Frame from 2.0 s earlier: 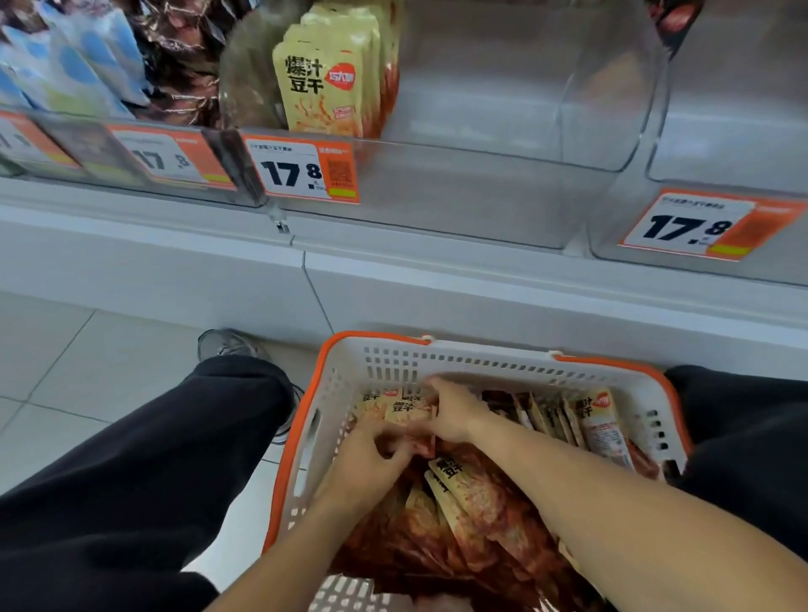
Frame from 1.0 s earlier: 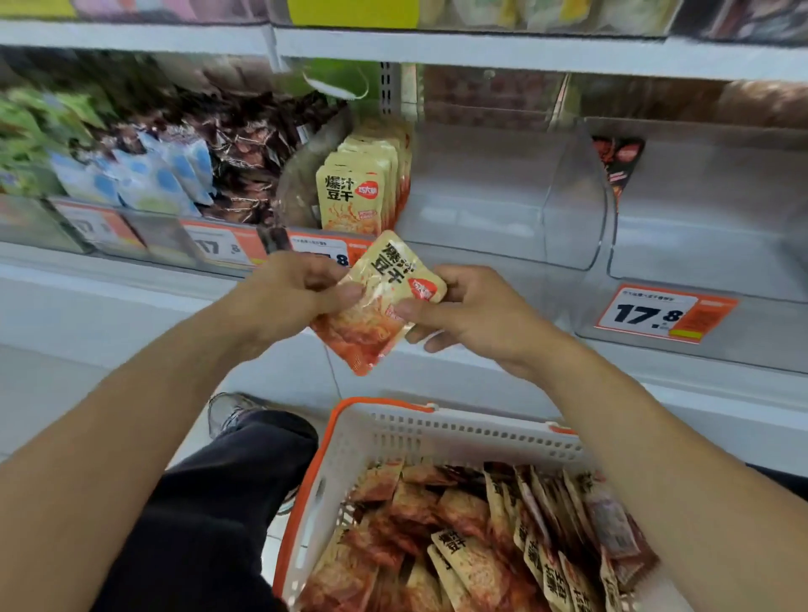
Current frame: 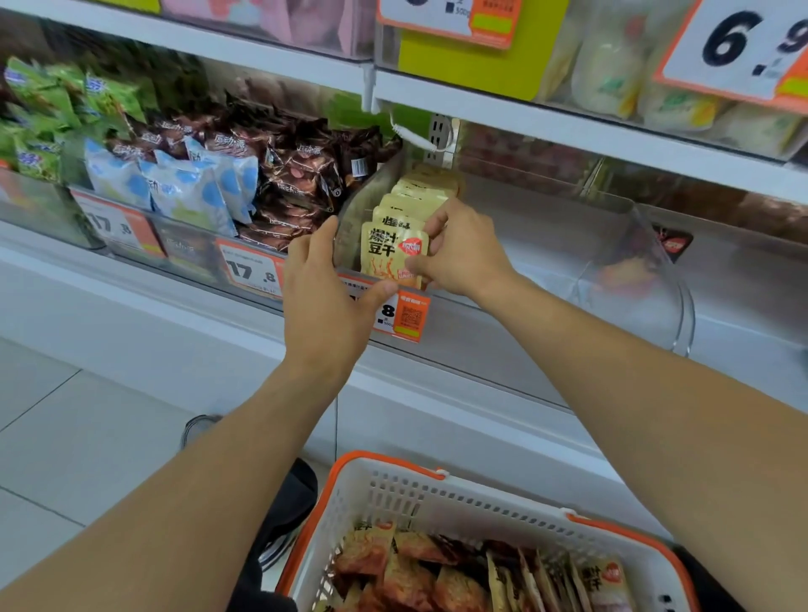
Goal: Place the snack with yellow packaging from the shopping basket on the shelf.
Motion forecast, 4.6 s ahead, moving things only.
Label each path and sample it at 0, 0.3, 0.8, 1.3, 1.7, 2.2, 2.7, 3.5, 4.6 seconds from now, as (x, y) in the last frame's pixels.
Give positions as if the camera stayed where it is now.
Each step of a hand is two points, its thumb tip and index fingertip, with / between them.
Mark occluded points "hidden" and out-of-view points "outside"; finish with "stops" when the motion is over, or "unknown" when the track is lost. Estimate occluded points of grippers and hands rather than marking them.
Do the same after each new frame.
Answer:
yellow dried tofu snack pouch: hidden hidden hidden hidden hidden outside outside (478, 271) (394, 256)
left hand: (394, 280)/(332, 214) (396, 282)/(336, 217) (395, 282)/(335, 218) (412, 540)/(404, 519) outside/(401, 594) outside outside (422, 302)/(409, 248) (378, 293)/(357, 254)
right hand: (402, 267)/(428, 236) (414, 250)/(436, 230) (405, 253)/(438, 233) (456, 568)/(460, 539) outside outside outside/(463, 602) (511, 269)/(506, 245) (459, 269)/(462, 263)

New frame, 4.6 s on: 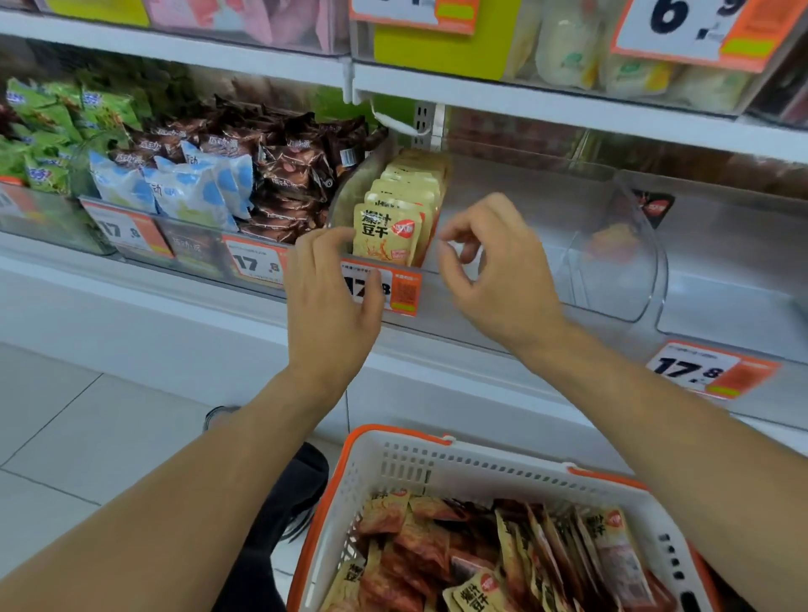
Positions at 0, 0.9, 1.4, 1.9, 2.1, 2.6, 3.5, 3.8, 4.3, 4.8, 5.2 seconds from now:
yellow dried tofu snack pouch: hidden outside (473, 454) (500, 269) (498, 200) (388, 239) stops
yellow dried tofu snack pouch: hidden hidden hidden hidden hidden hidden outside outside outside (526, 494) (528, 333)
left hand: (373, 272)/(350, 237) outside (479, 435)/(474, 425) (455, 305)/(451, 302) (389, 263)/(361, 230) (373, 273)/(344, 219) (461, 557)/(454, 546) (498, 605)/(471, 598) outside/(502, 605) (519, 466)/(524, 459) (536, 367)/(521, 345)
right hand: (445, 243)/(447, 237) outside/(481, 561) (498, 450)/(496, 455) (542, 271)/(560, 230) (532, 213)/(567, 173) (402, 242)/(412, 220) outside/(505, 570) outside outside (537, 490)/(546, 444) (538, 350)/(568, 327)

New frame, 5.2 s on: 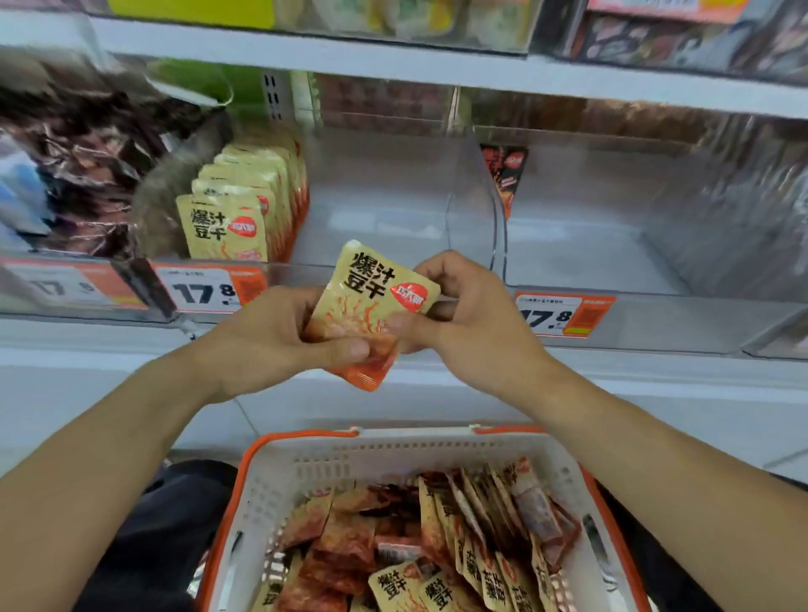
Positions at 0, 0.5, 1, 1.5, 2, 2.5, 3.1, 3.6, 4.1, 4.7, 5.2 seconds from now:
yellow dried tofu snack pouch: (369, 312) (260, 200) (230, 236) (220, 237) (220, 237) (220, 237) (220, 237) (220, 237) (220, 237) hidden hidden
yellow dried tofu snack pouch: hidden hidden hidden hidden hidden (530, 581) (537, 492) (531, 409) (395, 242) (222, 229) (210, 244)
left hand: (379, 347)/(374, 324) (198, 245)/(162, 198) (220, 270)/(164, 214) (228, 267)/(163, 218) (450, 412)/(439, 423) (522, 572)/(509, 572) (552, 502)/(540, 508) (528, 394)/(540, 395) (358, 263)/(366, 227) (157, 281)/(148, 212) (174, 278)/(160, 220)
right hand: (387, 326)/(409, 298) (314, 207)/(326, 202) (243, 232)/(253, 211) (288, 222)/(275, 217) (470, 417)/(471, 399) (523, 583)/(521, 524) (577, 466)/(559, 472) (578, 385)/(574, 384) (453, 235)/(440, 204) (228, 227)/(232, 200) (236, 219)/(226, 194)

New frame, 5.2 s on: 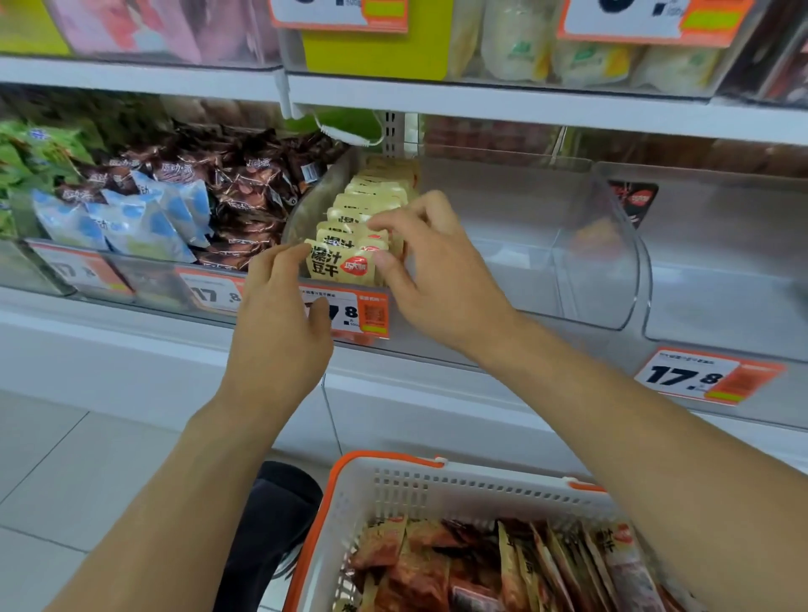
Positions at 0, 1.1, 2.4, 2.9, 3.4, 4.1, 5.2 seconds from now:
yellow dried tofu snack pouch: hidden (579, 591) (531, 515) (522, 342) (417, 217) (337, 269) (340, 267)
left hand: (313, 299)/(309, 246) (578, 570)/(569, 558) (525, 518)/(520, 505) (495, 356)/(492, 347) (304, 290)/(281, 263) (325, 284)/(285, 252) (533, 561)/(519, 535)
right hand: (378, 250)/(369, 226) outside/(587, 589) (567, 527)/(549, 512) (572, 366)/(564, 351) (450, 238)/(458, 238) (367, 252)/(371, 275) (575, 545)/(584, 559)

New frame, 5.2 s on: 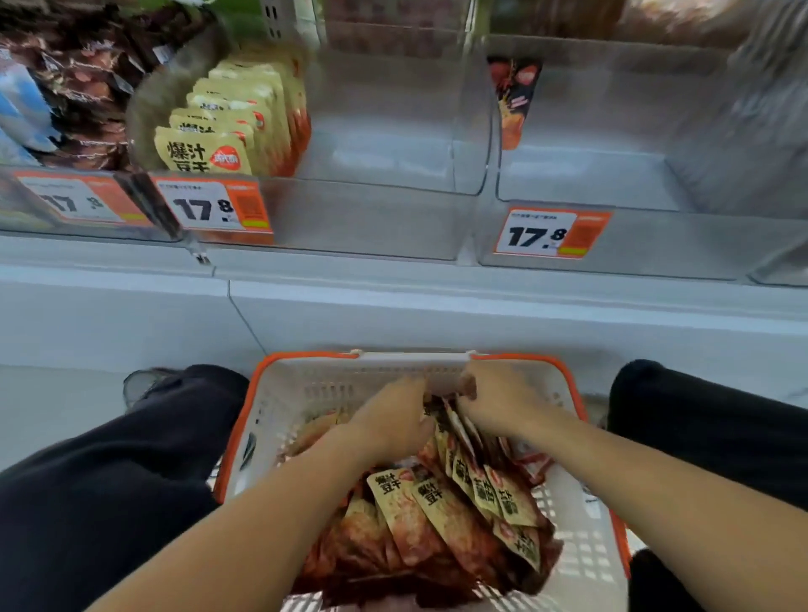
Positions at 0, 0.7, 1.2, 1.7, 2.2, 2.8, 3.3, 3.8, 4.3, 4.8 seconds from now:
yellow dried tofu snack pouch: hidden (456, 449) (436, 372) (431, 318) (363, 283) (206, 63) (207, 126) (195, 151) (197, 130) (189, 155)
left hand: (431, 414)/(423, 399) (456, 441)/(450, 464) (456, 360)/(441, 381) (409, 281)/(384, 327) (373, 261)/(356, 258) (147, 151)/(117, 121) (183, 182)/(151, 138) (172, 165)/(146, 118) (196, 209)/(189, 135) (217, 205)/(208, 150)
right hand: (466, 398)/(469, 405) (485, 481)/(456, 455) (459, 405)/(435, 384) (457, 320)/(440, 302) (375, 268)/(375, 237) (243, 57)/(246, 47) (219, 120)/(216, 91) (207, 136)/(198, 130) (186, 133)/(224, 107) (333, 231)/(319, 203)

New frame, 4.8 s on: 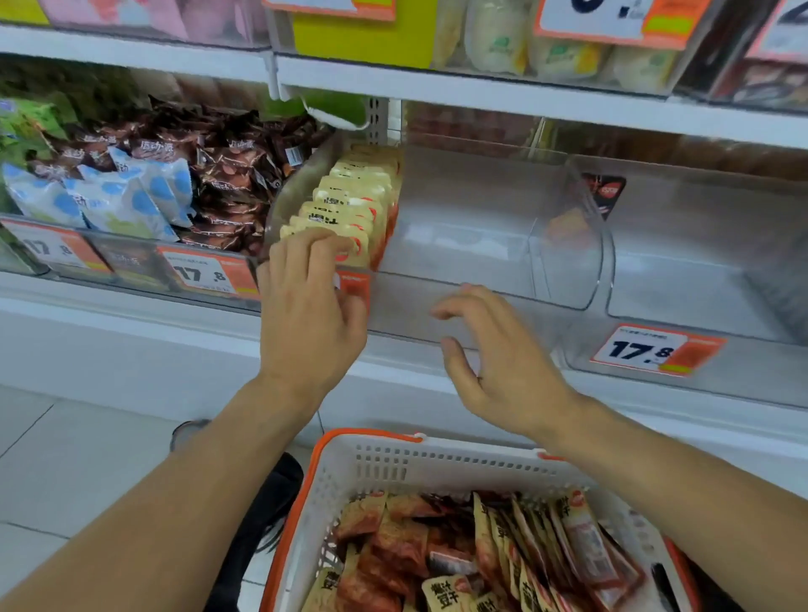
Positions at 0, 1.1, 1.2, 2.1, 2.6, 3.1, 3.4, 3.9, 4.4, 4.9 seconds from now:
yellow dried tofu snack pouch: hidden (518, 521) (518, 515) (491, 285) (332, 213) (321, 235) (321, 234) (315, 249) stops
left hand: (342, 298)/(342, 249) (506, 499)/(514, 534) (497, 479)/(513, 497) (440, 280)/(419, 263) (290, 268)/(276, 228) (291, 256)/(275, 227) (275, 250)/(289, 190) (280, 278)/(296, 230) (301, 282)/(297, 234) (447, 414)/(450, 404)
right hand: (447, 333)/(436, 305) (557, 535)/(545, 522) (561, 529)/(553, 514) (505, 294)/(514, 270) (343, 221)/(344, 176) (326, 249)/(316, 211) (320, 227)/(318, 218) (311, 241)/(318, 230) (329, 228)/(360, 200) (514, 450)/(500, 425)

